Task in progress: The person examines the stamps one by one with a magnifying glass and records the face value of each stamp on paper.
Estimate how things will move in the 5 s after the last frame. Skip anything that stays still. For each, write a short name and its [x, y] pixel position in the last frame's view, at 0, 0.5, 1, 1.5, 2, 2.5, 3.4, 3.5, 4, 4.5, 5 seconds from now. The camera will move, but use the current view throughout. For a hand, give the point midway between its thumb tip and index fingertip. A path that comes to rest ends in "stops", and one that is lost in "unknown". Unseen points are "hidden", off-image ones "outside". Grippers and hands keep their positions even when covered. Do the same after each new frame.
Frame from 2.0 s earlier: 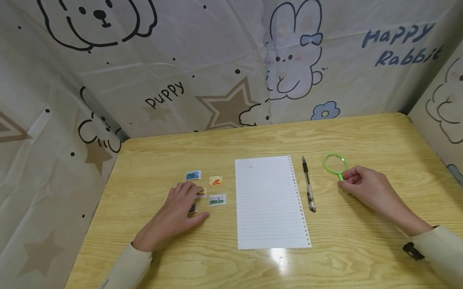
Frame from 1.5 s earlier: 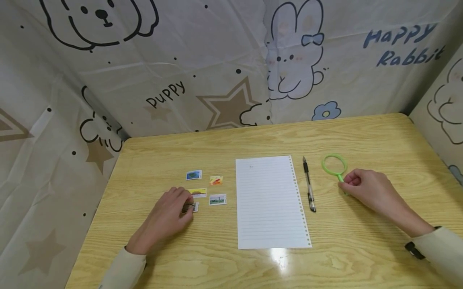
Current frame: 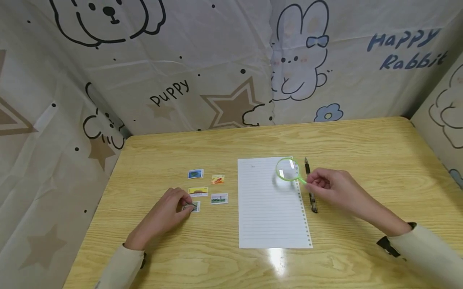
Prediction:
green magnifying glass: [292, 173] [265, 172] [236, 182] [217, 192] [207, 201] [204, 205] [201, 207] [201, 206] [203, 204] [207, 191] [223, 178]
right hand: [303, 185] [278, 184] [252, 191] [233, 200] [225, 207] [222, 210] [219, 211] [219, 211] [221, 210] [225, 199] [237, 189]

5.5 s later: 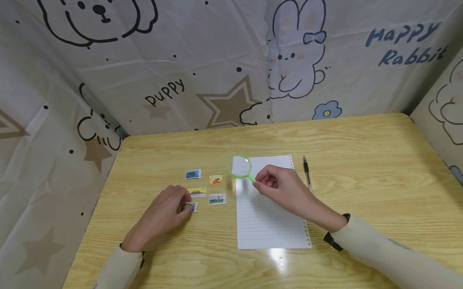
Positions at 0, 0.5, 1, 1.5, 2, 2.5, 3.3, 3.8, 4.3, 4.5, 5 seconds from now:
green magnifying glass: [244, 170] [266, 166] [283, 168] [299, 167] [321, 167] [336, 170] [341, 174] [339, 174] stops
left hand: [192, 203] [203, 200] [214, 201] [223, 201] [229, 199] [237, 199] [241, 198] stops
right hand: [255, 184] [274, 180] [289, 180] [304, 180] [321, 178] [332, 179] [337, 185] [336, 188] [336, 181] [332, 177] [311, 176]

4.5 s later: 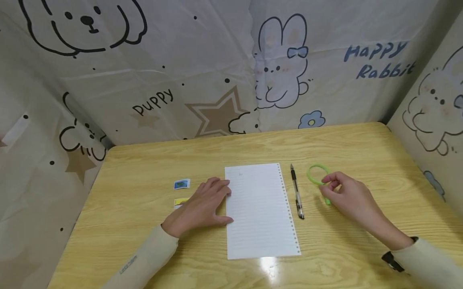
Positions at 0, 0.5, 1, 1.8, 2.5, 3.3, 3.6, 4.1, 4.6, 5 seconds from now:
black gel pen: [297, 191] [297, 191] [297, 191] [297, 185] [312, 163] [308, 163] [305, 163] [287, 160] [276, 162] [272, 162]
right hand: [318, 183] [298, 182] [290, 187] [289, 182] [297, 168] [287, 160] [282, 162] [267, 164] [259, 167] [256, 167]

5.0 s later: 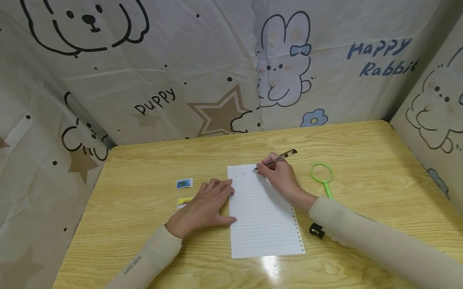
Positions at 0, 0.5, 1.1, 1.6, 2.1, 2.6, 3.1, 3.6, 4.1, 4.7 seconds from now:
black gel pen: [275, 161] [273, 161] [275, 160] [277, 159] [278, 159] [280, 158] [281, 161] [283, 166] [284, 168] [290, 170]
right hand: [258, 166] [258, 168] [260, 166] [261, 166] [262, 166] [263, 164] [263, 163] [274, 161] [277, 160] [284, 163]

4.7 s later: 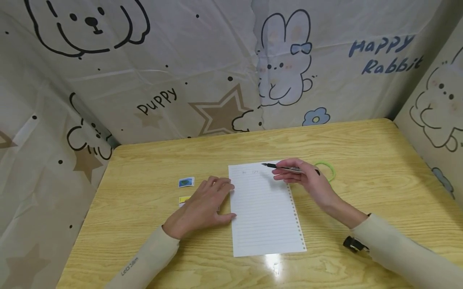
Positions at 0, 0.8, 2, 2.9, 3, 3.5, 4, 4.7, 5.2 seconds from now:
black gel pen: [291, 169] [305, 171] [318, 180] [309, 184] [308, 184] [306, 185] [305, 185] stops
left hand: [234, 201] [226, 201] [208, 199] [196, 200] stops
right hand: [284, 162] [299, 170] [306, 182] [297, 189] [296, 189] [295, 191] stops

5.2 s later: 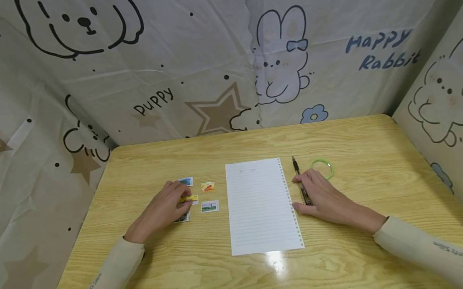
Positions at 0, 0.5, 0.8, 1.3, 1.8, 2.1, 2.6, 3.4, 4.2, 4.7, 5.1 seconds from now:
right hand: [290, 190] [290, 190] [290, 190] [290, 191] [292, 188] [296, 183] [309, 180] [322, 183] [328, 185] [327, 183] [322, 182]

